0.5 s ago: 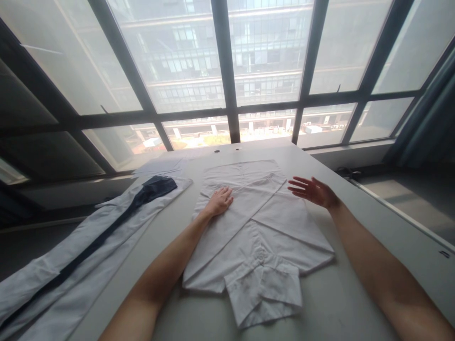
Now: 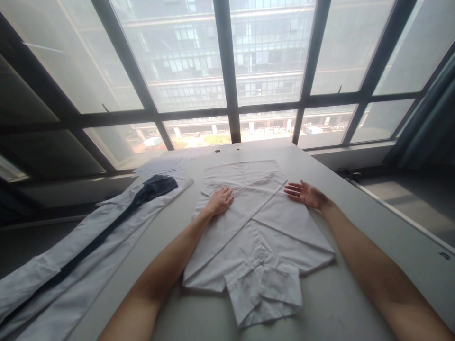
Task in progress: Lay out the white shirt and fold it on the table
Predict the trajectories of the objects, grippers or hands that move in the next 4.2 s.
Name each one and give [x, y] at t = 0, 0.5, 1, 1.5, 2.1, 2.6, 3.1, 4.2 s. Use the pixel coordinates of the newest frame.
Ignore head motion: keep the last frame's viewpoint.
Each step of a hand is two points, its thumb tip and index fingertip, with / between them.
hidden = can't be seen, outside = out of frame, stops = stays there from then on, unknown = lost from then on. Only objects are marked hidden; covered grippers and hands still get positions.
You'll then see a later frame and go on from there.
left hand: [232, 198]/[233, 190] [232, 198]/[233, 190] [232, 198]/[233, 191] [232, 198]/[233, 191] [252, 212]/[255, 202] [222, 216]/[225, 206] [220, 224]/[222, 212] [221, 226]/[222, 213]
right hand: [300, 180]/[289, 186] [303, 180]/[295, 180] [310, 180]/[304, 177] [308, 181]/[304, 178] [305, 182]/[302, 179] [301, 183]/[299, 180] [274, 178]/[270, 176] [280, 168]/[275, 170]

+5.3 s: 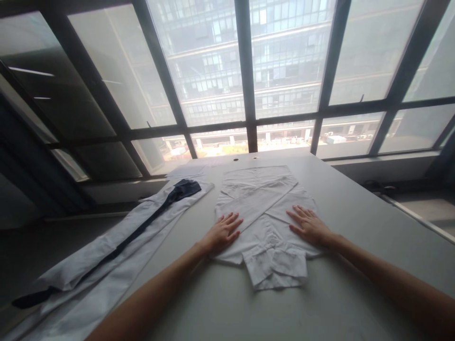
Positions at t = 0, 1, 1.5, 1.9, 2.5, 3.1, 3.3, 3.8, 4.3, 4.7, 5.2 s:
white shirt: [263, 220] [265, 216] [266, 214] [265, 206] stops
left hand: [240, 233]/[243, 220] [241, 251]/[259, 241] [253, 253]/[261, 247] [250, 238]/[246, 246] [246, 233]/[249, 222] [261, 260]/[265, 236] [261, 262]/[264, 235] [261, 262]/[264, 235] [250, 232]/[257, 226] [263, 256]/[265, 234] [263, 256]/[264, 234]
right hand: [289, 226]/[287, 212] [299, 234]/[287, 232] [297, 250]/[288, 244] [295, 232]/[297, 238] [299, 227]/[293, 220] unknown

